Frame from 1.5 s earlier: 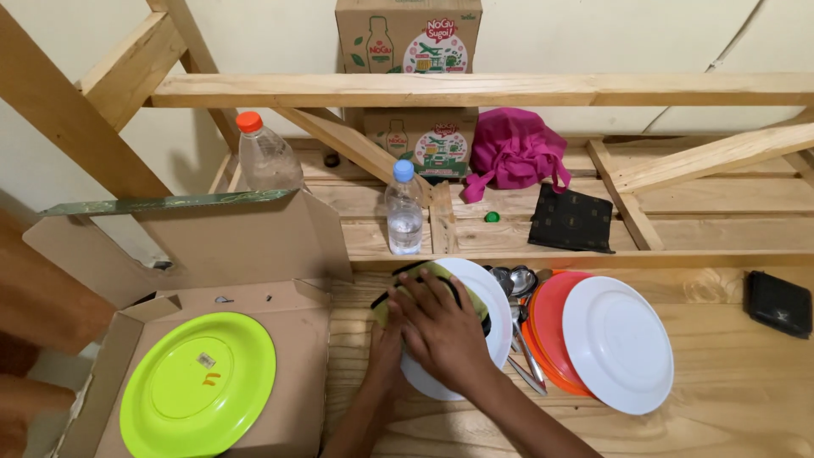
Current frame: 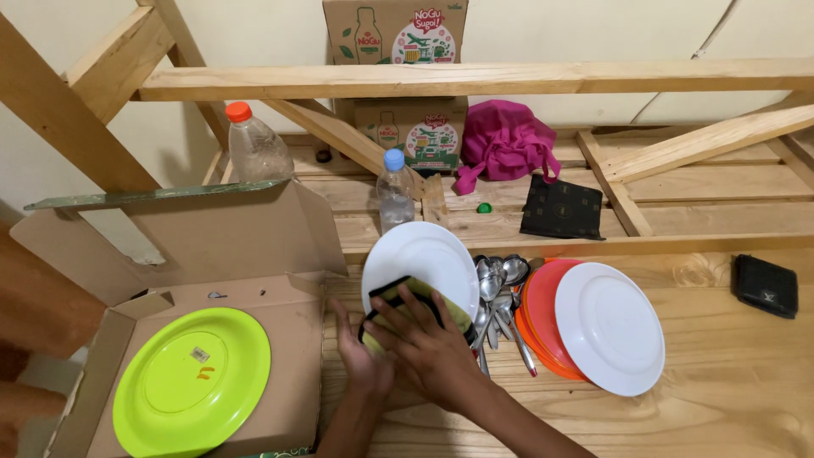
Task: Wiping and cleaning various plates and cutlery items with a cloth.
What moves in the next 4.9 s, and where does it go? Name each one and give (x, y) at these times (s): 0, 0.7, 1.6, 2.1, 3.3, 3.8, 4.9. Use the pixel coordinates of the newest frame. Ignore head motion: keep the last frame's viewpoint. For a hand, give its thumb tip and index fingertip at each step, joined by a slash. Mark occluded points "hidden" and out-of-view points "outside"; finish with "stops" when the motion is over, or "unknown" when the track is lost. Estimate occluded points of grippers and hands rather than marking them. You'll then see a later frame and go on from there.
white plate: (421, 286) (413, 296) (402, 290) (422, 303) (404, 302) (409, 284) (411, 302)
green cloth with black trim: (415, 317) (432, 311) (423, 323) (418, 308) (446, 294) (421, 341) (444, 293)
left hand: (331, 303)/(386, 288) (349, 300)/(384, 284) (334, 303)/(369, 282) (348, 301)/(387, 284) (334, 296)/(369, 275) (336, 301)/(373, 284) (345, 301)/(378, 283)
right hand: (393, 359)/(370, 325) (416, 351)/(414, 301) (406, 369)/(400, 324) (388, 339)/(371, 300) (445, 294)/(442, 259) (392, 389)/(380, 344) (435, 299)/(433, 259)

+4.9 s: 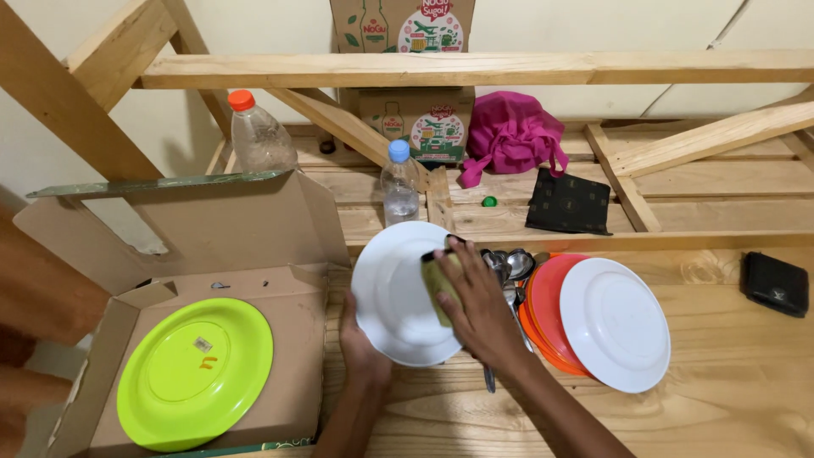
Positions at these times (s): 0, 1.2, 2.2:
white plate: (415, 294) (443, 317) (451, 315)
green cloth with black trim: (448, 285) (493, 277) (521, 311)
left hand: (348, 291)/(382, 274) (372, 289)/(404, 284) (360, 301)/(388, 291)
right hand: (439, 292)/(438, 251) (470, 252)/(465, 263) (513, 269)/(492, 269)

